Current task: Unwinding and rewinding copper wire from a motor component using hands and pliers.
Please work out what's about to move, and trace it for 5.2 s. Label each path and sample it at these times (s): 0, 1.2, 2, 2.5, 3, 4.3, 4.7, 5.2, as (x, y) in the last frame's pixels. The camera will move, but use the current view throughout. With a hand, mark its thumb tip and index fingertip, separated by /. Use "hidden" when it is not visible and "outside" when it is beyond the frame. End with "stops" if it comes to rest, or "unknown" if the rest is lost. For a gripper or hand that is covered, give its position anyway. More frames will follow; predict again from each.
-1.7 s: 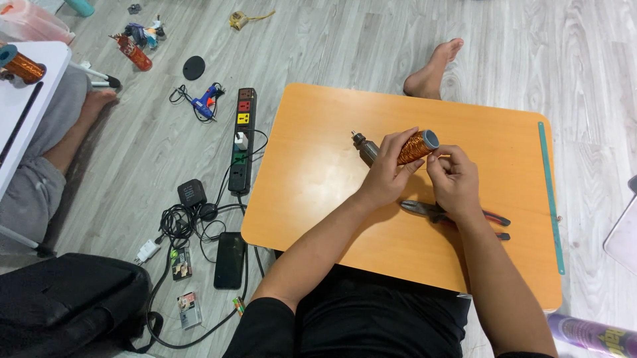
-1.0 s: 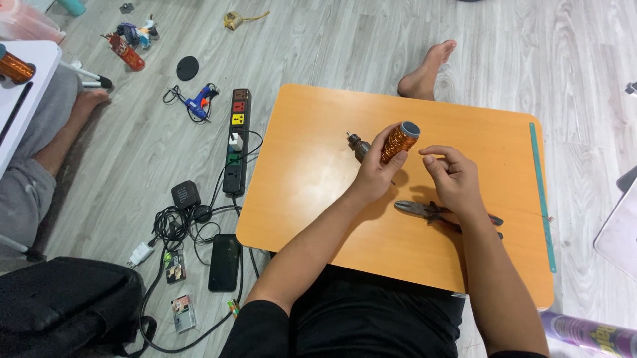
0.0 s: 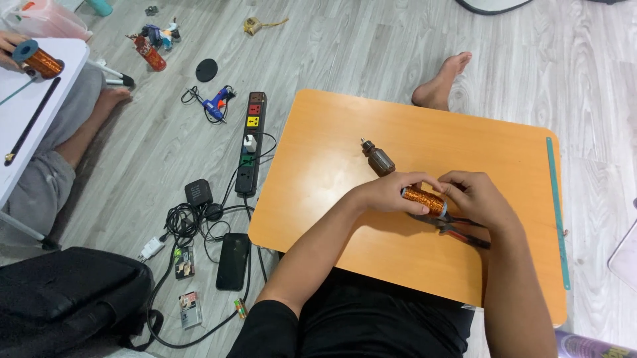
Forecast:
spool of copper wire: (424, 201) (424, 158) (432, 170) (411, 169) (422, 190) (406, 160) (405, 161) (417, 159)
tangle of loose copper wire: (565, 233) (577, 224) (577, 224) (570, 210) (561, 209) (519, 186) (516, 186) (510, 188)
left hand: (425, 213)/(439, 192) (429, 165)/(427, 142) (428, 167)/(433, 151) (406, 162)/(415, 161) (434, 202)/(431, 178) (401, 145)/(408, 137) (397, 144)/(408, 136) (415, 156)/(419, 140)
right hand: (436, 183)/(435, 188) (442, 177)/(432, 177) (437, 182)/(448, 197) (446, 181)/(461, 200) (442, 177)/(448, 188) (437, 180)/(431, 181) (441, 179)/(434, 177) (431, 177)/(422, 169)

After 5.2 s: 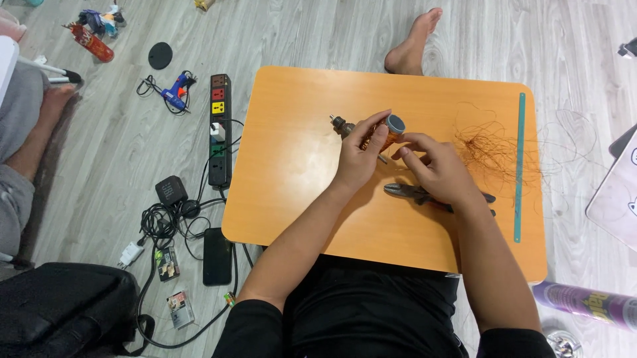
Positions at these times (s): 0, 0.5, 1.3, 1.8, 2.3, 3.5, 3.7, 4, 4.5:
spool of copper wire: (389, 131) (390, 133) (380, 142) (383, 162) (387, 168) (375, 170) (342, 156) (318, 139) (319, 129)
tangle of loose copper wire: (486, 151) (482, 152) (486, 155) (494, 152) (489, 151) (502, 147) (515, 147) (535, 152) (542, 142)
left hand: (386, 128)/(390, 110) (390, 131)/(392, 112) (367, 114)/(393, 116) (364, 132)/(399, 156) (369, 150)/(408, 168) (365, 158)/(396, 175) (323, 141)/(361, 155) (294, 126)/(333, 138) (300, 114)/(333, 121)
right hand: (406, 149)/(395, 141) (408, 143)/(398, 142) (403, 152)/(394, 152) (409, 161)/(405, 162) (409, 153)/(402, 161) (435, 133)/(433, 145) (449, 125)/(449, 139) (477, 115)/(472, 131) (474, 104)/(478, 121)

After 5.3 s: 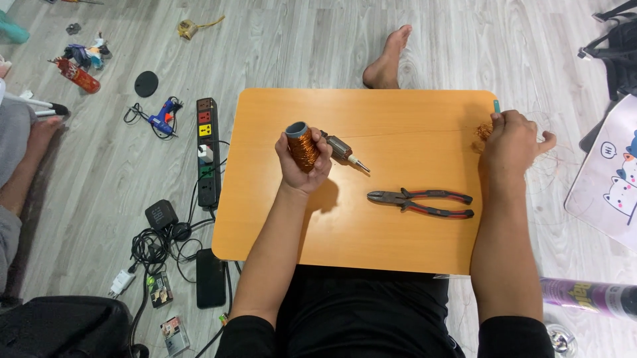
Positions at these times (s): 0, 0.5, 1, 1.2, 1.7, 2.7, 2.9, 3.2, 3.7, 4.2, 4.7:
spool of copper wire: (303, 146) (331, 155) (342, 156) (369, 178) (387, 189) (385, 170) (373, 150) (380, 151) (380, 173) (376, 140) (377, 145)
tangle of loose copper wire: (485, 137) (492, 145) (495, 141) (502, 137) (513, 139) (488, 152) (472, 159) (465, 164) (470, 153) (471, 157) (465, 156)
left hand: (285, 135)/(315, 140) (314, 138)/(345, 147) (326, 140)/(363, 140) (370, 178)/(377, 172) (392, 200)/(386, 187) (394, 175)/(393, 155) (381, 152)/(371, 136) (371, 142)/(379, 139) (390, 180)/(390, 161) (383, 150)/(376, 129) (378, 147)/(375, 126)
right hand: (502, 115)/(492, 128) (382, 157)/(375, 135) (403, 151)/(402, 153) (398, 156)/(398, 156) (407, 141)/(407, 144) (402, 152)/(393, 157) (399, 159)/(393, 153) (391, 159)/(390, 167) (400, 161)/(406, 161) (391, 150)/(396, 141) (391, 154)/(392, 151)

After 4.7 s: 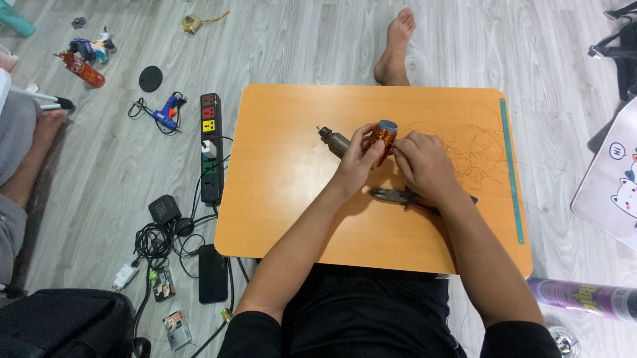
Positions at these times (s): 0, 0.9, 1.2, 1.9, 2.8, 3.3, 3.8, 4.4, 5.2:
spool of copper wire: (380, 141) (374, 147) (371, 145) (359, 138) (352, 142) (324, 132) (313, 130) (331, 134) (358, 137)
tangle of loose copper wire: (470, 154) (467, 152) (474, 151) (471, 148) (407, 144) (397, 116) (379, 117) (392, 122) (421, 121)
left hand: (382, 143)/(379, 122) (388, 148)/(376, 131) (386, 145)/(380, 131) (374, 135)/(363, 123) (362, 135)/(362, 126) (328, 120)/(326, 115) (312, 115)/(309, 113) (326, 123)/(327, 111) (371, 146)/(355, 121)
right hand: (394, 151)/(395, 148) (391, 156)/(394, 155) (395, 153)/(397, 152) (400, 148)/(403, 148) (405, 150)/(406, 135) (457, 122)/(510, 82) (479, 139)/(493, 114) (417, 139)/(425, 108) (455, 124)/(445, 121)

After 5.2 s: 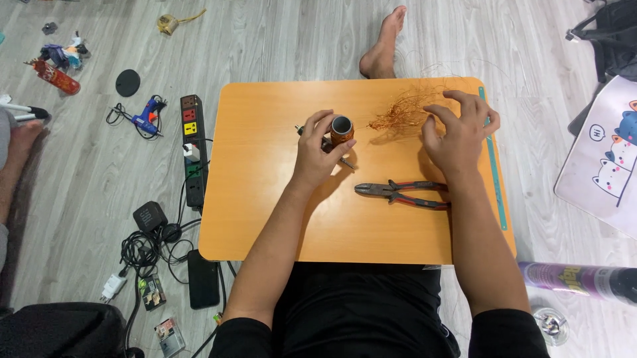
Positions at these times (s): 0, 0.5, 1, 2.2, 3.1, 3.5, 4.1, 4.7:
spool of copper wire: (340, 132) (348, 136) (347, 136) (346, 133) (348, 136) (361, 146) stops
tangle of loose copper wire: (403, 113) (409, 108) (410, 107) (419, 107) (398, 95) (396, 92) (411, 107) (408, 105)
left hand: (354, 141)/(337, 116) (359, 146)/(344, 116) (355, 152)/(339, 130) (355, 144)/(338, 126) (358, 145)/(341, 126) (366, 158)/(357, 135) stops
right hand: (436, 115)/(427, 112) (404, 133)/(397, 123) (416, 122)/(410, 118) (406, 128)/(404, 124) (402, 127)/(420, 106) (417, 119)/(410, 98) (396, 126)/(404, 97) (400, 121)/(404, 100)

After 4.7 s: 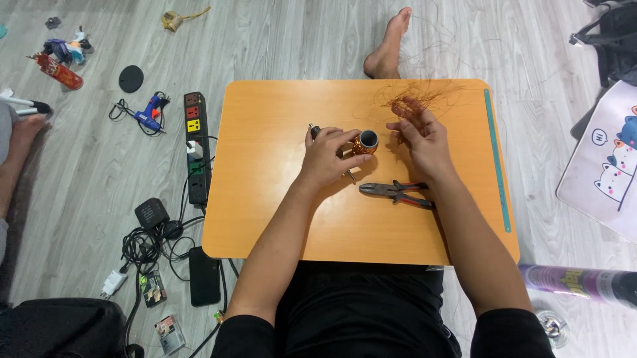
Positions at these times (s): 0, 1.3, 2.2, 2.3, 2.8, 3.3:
red and black handled pliers: (396, 191) (396, 191) (495, 145) (510, 114) (462, 118) (423, 127)
grey motor armature with shaft: (320, 136) (320, 136) (319, 146) (319, 144) (315, 127) (307, 129)
left hand: (370, 157)/(362, 135) (373, 157)/(353, 125) (332, 138)/(318, 118) (331, 139)/(312, 115) (310, 108)/(285, 99) (303, 113)/(319, 98)
right hand: (403, 122)/(407, 101) (415, 187)/(423, 163) (508, 167)/(482, 139) (519, 131)/(485, 116) (462, 130)/(440, 106) (415, 157)/(408, 138)

